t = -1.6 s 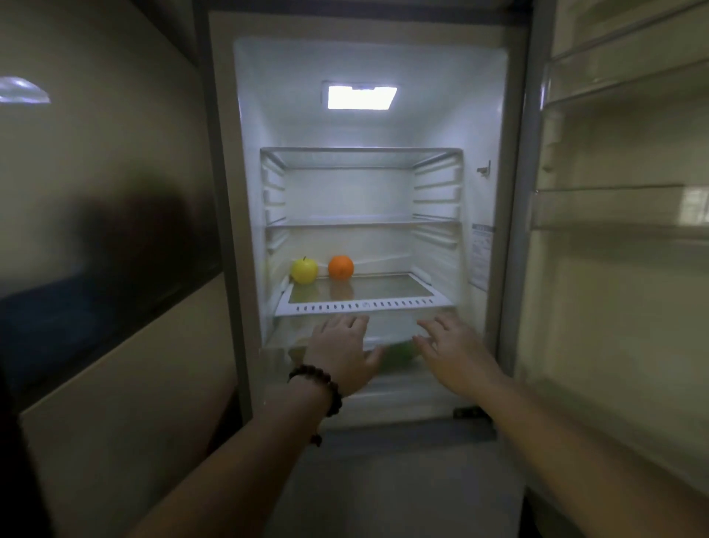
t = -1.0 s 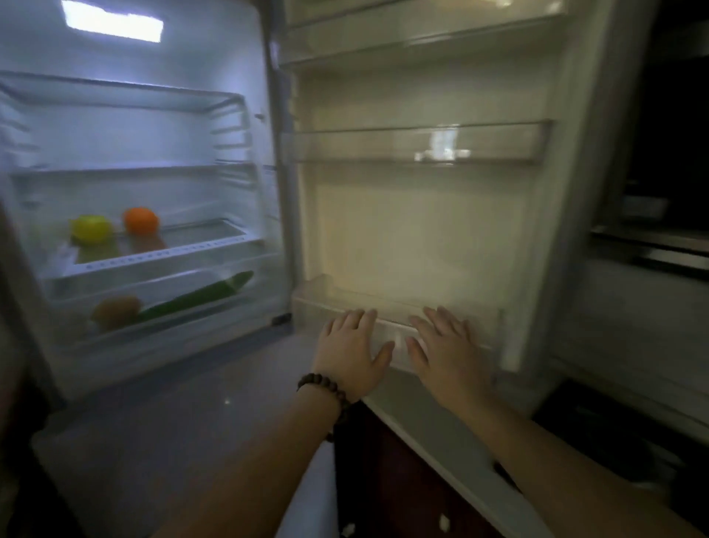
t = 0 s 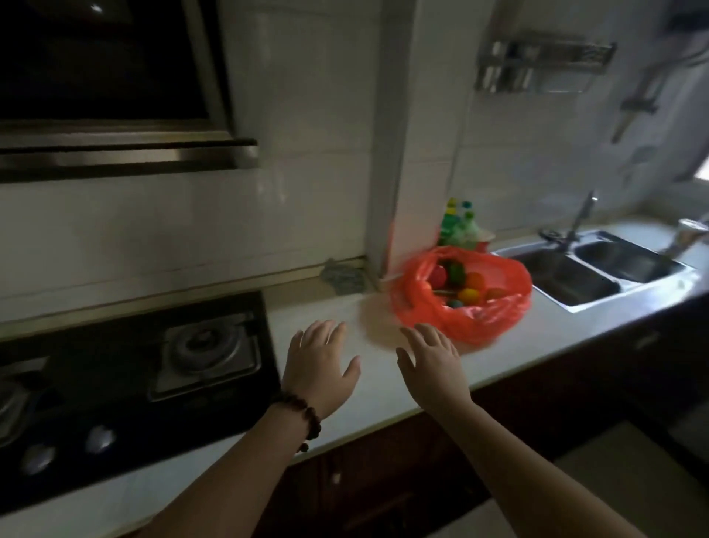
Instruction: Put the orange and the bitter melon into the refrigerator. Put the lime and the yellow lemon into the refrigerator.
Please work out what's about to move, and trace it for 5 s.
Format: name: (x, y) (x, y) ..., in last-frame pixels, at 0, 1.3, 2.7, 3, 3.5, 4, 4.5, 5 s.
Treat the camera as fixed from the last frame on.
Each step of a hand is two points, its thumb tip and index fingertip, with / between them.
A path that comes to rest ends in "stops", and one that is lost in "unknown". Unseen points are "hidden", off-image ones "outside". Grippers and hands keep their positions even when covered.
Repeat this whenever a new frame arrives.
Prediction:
dark green lime: (455, 303) (455, 303) (420, 300) (396, 372) outside hidden hidden hidden
yellow lemon: (469, 295) (469, 295) (426, 288) (395, 338) outside outside hidden hidden
left hand: (359, 351)/(343, 316) (466, 286)/(454, 274) (425, 297)/(404, 298) (400, 361)/(374, 371) outside unknown
right hand: (398, 348)/(402, 324) (476, 283)/(467, 274) (434, 295)/(410, 283) (404, 347)/(374, 335) outside unknown

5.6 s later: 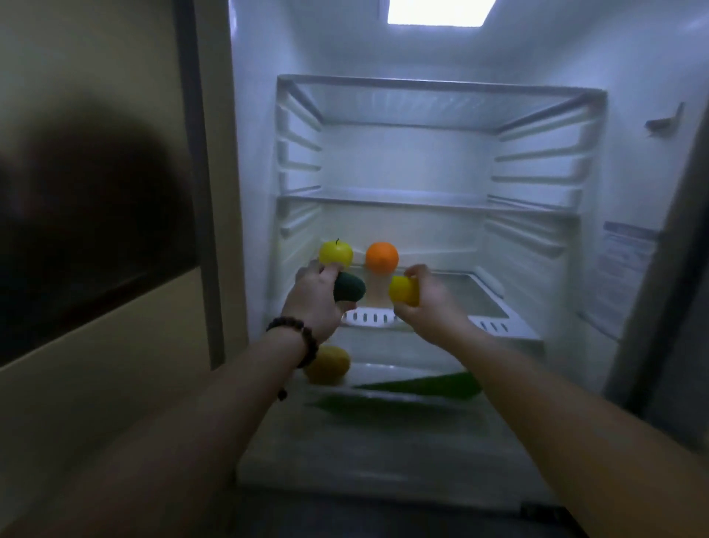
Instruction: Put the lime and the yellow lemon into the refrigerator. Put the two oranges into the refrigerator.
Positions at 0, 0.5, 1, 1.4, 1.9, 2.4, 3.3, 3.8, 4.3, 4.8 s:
dark green lime: (348, 287) (342, 273) (338, 271) (339, 270) (324, 288) stops
yellow lemon: (404, 289) (366, 266) (363, 269) (358, 272) stops
left hand: (353, 302)/(341, 265) (342, 275)/(333, 260) (342, 284)/(329, 257) (350, 280)/(339, 254) (343, 386)/(323, 335) unknown
right hand: (392, 304)/(403, 271) (366, 272)/(371, 256) (367, 281)/(366, 252) (375, 286)/(377, 248) (403, 394)/(420, 332) unknown

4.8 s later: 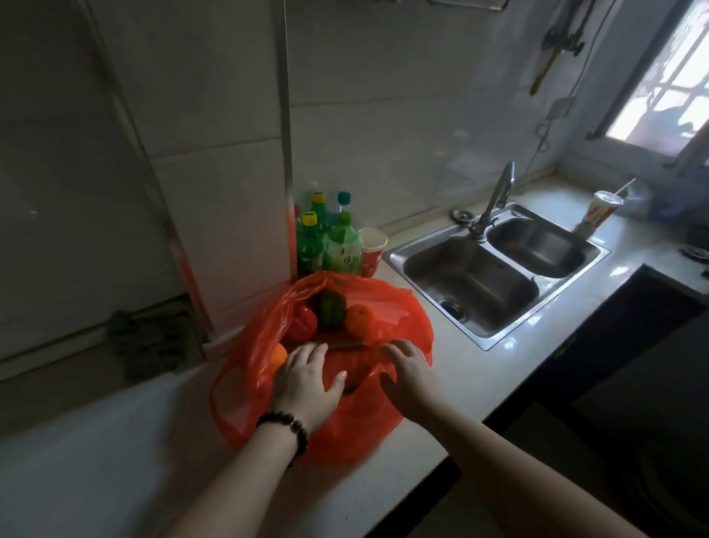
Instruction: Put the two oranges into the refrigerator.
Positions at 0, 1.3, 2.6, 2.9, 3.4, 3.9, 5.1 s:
left hand: (342, 365)/(324, 337) (374, 319)/(356, 284) unknown
right hand: (381, 372)/(376, 344) (390, 366)/(374, 326) unknown

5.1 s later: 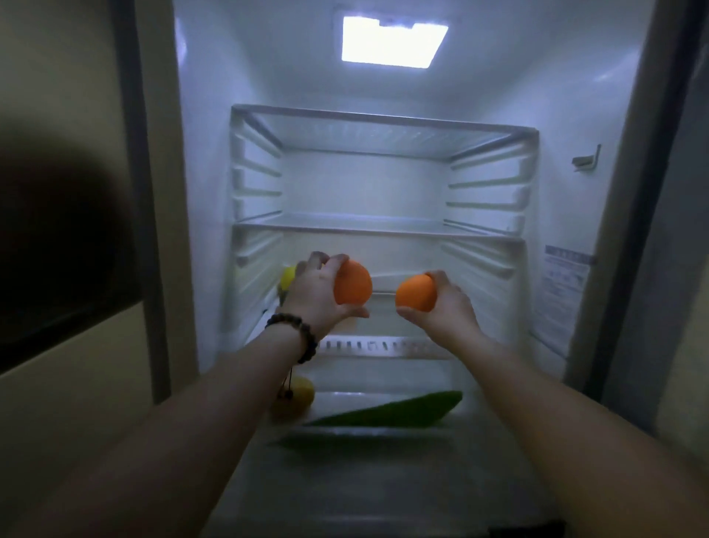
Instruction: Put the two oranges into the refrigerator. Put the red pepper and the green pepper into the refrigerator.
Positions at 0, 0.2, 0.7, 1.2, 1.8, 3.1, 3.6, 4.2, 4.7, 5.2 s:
orange: (349, 284) (363, 278) (380, 281) (381, 289) stops
orange: (418, 295) (412, 279) (410, 281) (410, 283) (411, 290) stops
left hand: (368, 311)/(345, 255) (373, 299)/(361, 255) (382, 293)/(381, 265) (390, 294)/(383, 255) (389, 300)/(371, 269) unknown
right hand: (398, 307)/(424, 273) (397, 289)/(420, 265) (400, 287)/(419, 268) (400, 287)/(424, 265) (410, 291)/(427, 269) unknown

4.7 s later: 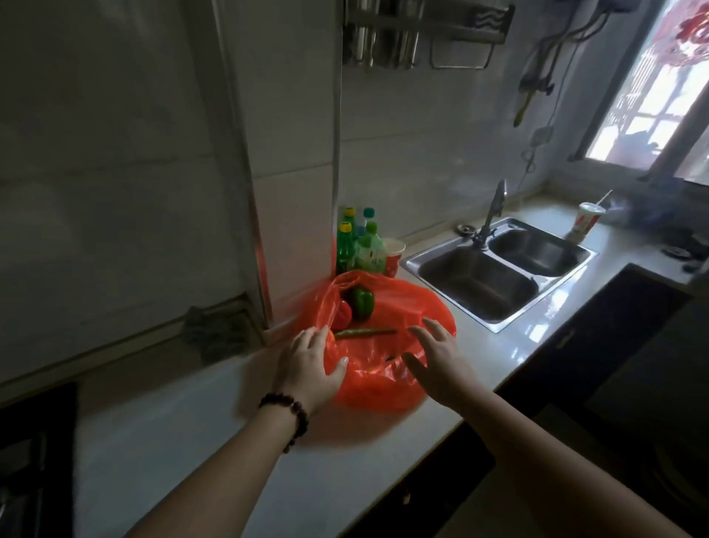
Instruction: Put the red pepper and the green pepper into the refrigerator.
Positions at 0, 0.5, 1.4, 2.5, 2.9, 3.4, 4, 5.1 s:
red bell pepper: (341, 314) (341, 314) (347, 312) (349, 286) (338, 318) outside hidden hidden
green bell pepper: (359, 302) (359, 302) (364, 301) (373, 288) (374, 302) outside hidden hidden
left hand: (345, 353)/(324, 320) (367, 312)/(348, 293) (363, 315)/(342, 292) (369, 287)/(330, 266) (363, 319)/(311, 295) outside unknown
right hand: (402, 354)/(407, 324) (385, 302)/(382, 282) (373, 309)/(353, 286) (383, 299)/(360, 265) (386, 321)/(359, 275) outside/(206, 527) unknown

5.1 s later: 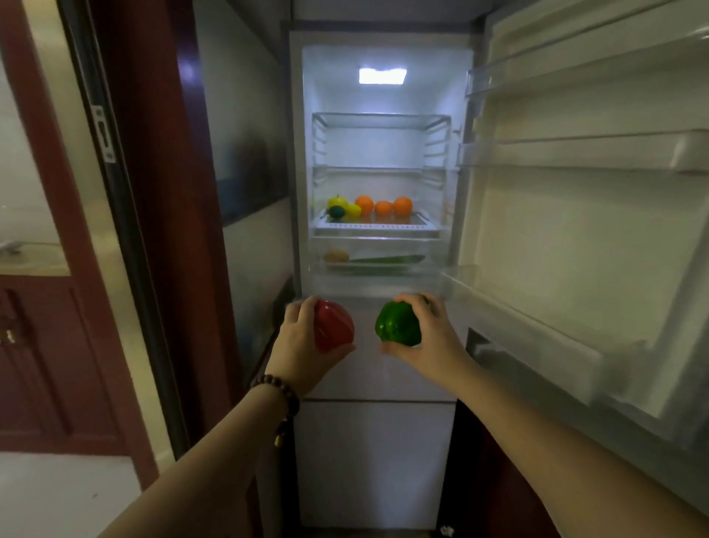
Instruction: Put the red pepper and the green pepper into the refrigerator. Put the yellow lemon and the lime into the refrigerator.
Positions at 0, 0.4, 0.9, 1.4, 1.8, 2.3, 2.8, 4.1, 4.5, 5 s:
red bell pepper: (331, 325) (328, 260) (345, 211) (383, 251) (396, 265) (394, 268) (394, 268) (394, 268) (394, 268) hidden
green bell pepper: (399, 323) (399, 263) (398, 207) (405, 249) (414, 262) (419, 267) (419, 267) (419, 267) (419, 267) hidden
left hand: (353, 346)/(319, 293) (342, 271)/(319, 232) (347, 206)/(340, 190) (382, 249)/(392, 239) (396, 262)/(400, 254) (396, 245)/(400, 236) (406, 228)/(406, 223) (443, 437)/(430, 389) outside unknown
right hand: (376, 348)/(391, 304) (397, 242)/(394, 247) (391, 198)/(401, 191) (408, 252)/(401, 241) (419, 262)/(408, 254) (411, 245)/(410, 239) (410, 232)/(414, 227) (471, 442)/(481, 421) outside unknown

